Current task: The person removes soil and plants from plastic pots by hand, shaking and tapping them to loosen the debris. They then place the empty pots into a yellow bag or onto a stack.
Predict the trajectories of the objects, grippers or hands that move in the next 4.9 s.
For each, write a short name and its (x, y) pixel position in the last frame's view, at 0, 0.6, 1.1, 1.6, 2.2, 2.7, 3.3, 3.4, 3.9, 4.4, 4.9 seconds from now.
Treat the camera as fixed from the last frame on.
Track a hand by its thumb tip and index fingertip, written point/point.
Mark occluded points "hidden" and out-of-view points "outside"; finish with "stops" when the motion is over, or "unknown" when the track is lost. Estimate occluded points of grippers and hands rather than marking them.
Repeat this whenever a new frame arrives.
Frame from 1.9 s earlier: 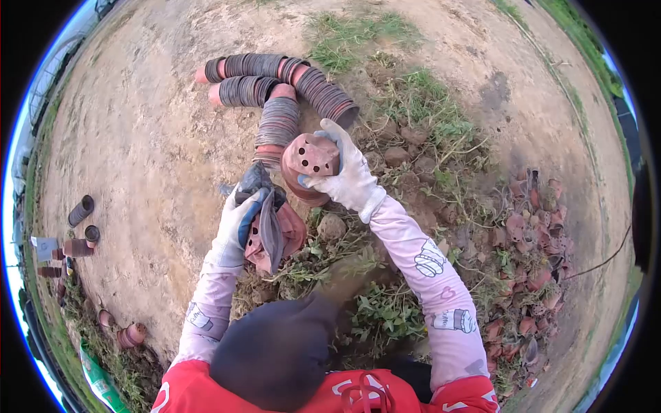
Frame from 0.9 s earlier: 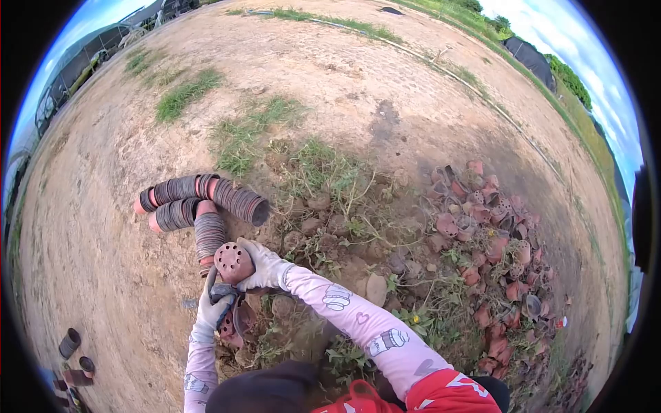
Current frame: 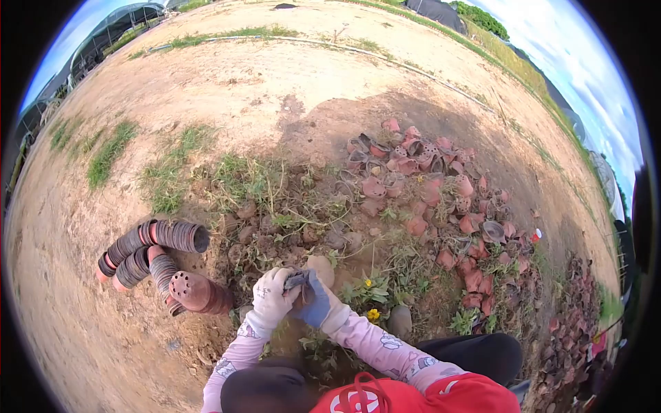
bunch of crumpled plastic pots: (299, 286) (307, 304) (306, 311) (304, 292) (328, 276) (353, 276) (372, 298) (378, 298) (379, 289) (389, 284) (379, 278)
soft red plastic pot with gray rim: (470, 222) (470, 222) (470, 222) (470, 222) (470, 222) (453, 230) (366, 243) (366, 226) (366, 226) (344, 226) (368, 250)
left hand: (297, 287)/(292, 272) (318, 324)/(303, 286) (315, 341)/(300, 289) (319, 312)/(305, 261) (333, 290)/(336, 274) (357, 288)/(360, 275) (377, 306)/(383, 282) (382, 303)/(387, 278) (379, 302)/(379, 255) (323, 228)/(322, 222) (333, 239)/(336, 240)
right hand: (310, 274)/(291, 272) (315, 303)/(306, 292) (304, 314)/(297, 298) (307, 297)/(311, 274) (457, 255)/(460, 247) (459, 232)/(458, 233) (374, 272)/(355, 272) (382, 271)/(360, 272) (376, 273)/(367, 270) (385, 274)/(381, 272) (373, 269)/(363, 264)

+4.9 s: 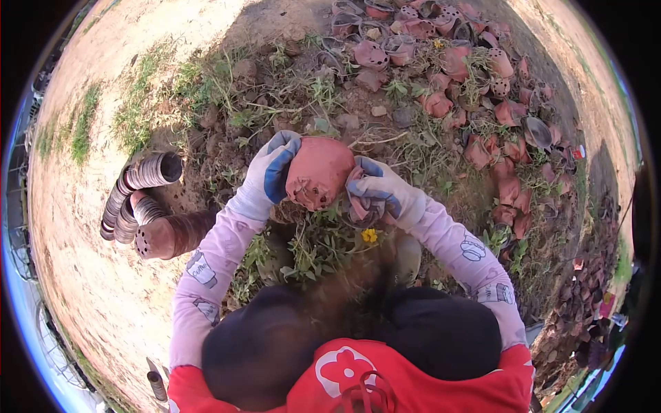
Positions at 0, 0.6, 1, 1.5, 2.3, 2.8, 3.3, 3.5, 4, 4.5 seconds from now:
bunch of crumpled plastic pots: (366, 198) (352, 195) (323, 180) (299, 170) (285, 168) (326, 164) (334, 185) (332, 188) (330, 198) (265, 210)
soft red plastic pot with gray rim: (318, 171) (302, 173) (247, 153) (253, 159) (231, 162) (231, 132) (213, 110) (234, 143) (108, 236) (121, 257)
left hand: (290, 141)/(296, 141) (315, 208)/(298, 136) (267, 171)/(246, 130) (261, 171)/(247, 142) (216, 159)/(215, 155) (219, 153)/(219, 144) (191, 127)/(190, 116) (210, 144)/(210, 139) (109, 251)/(103, 244) (130, 257)/(123, 253)
right hand: (354, 186)/(342, 174) (352, 165)/(336, 161) (313, 146)/(295, 145) (281, 148)/(277, 130) (281, 159)/(267, 130) (316, 160)/(309, 138) (324, 184)/(316, 166) (325, 185)/(315, 169) (322, 196)/(312, 175) (265, 218)/(231, 188)

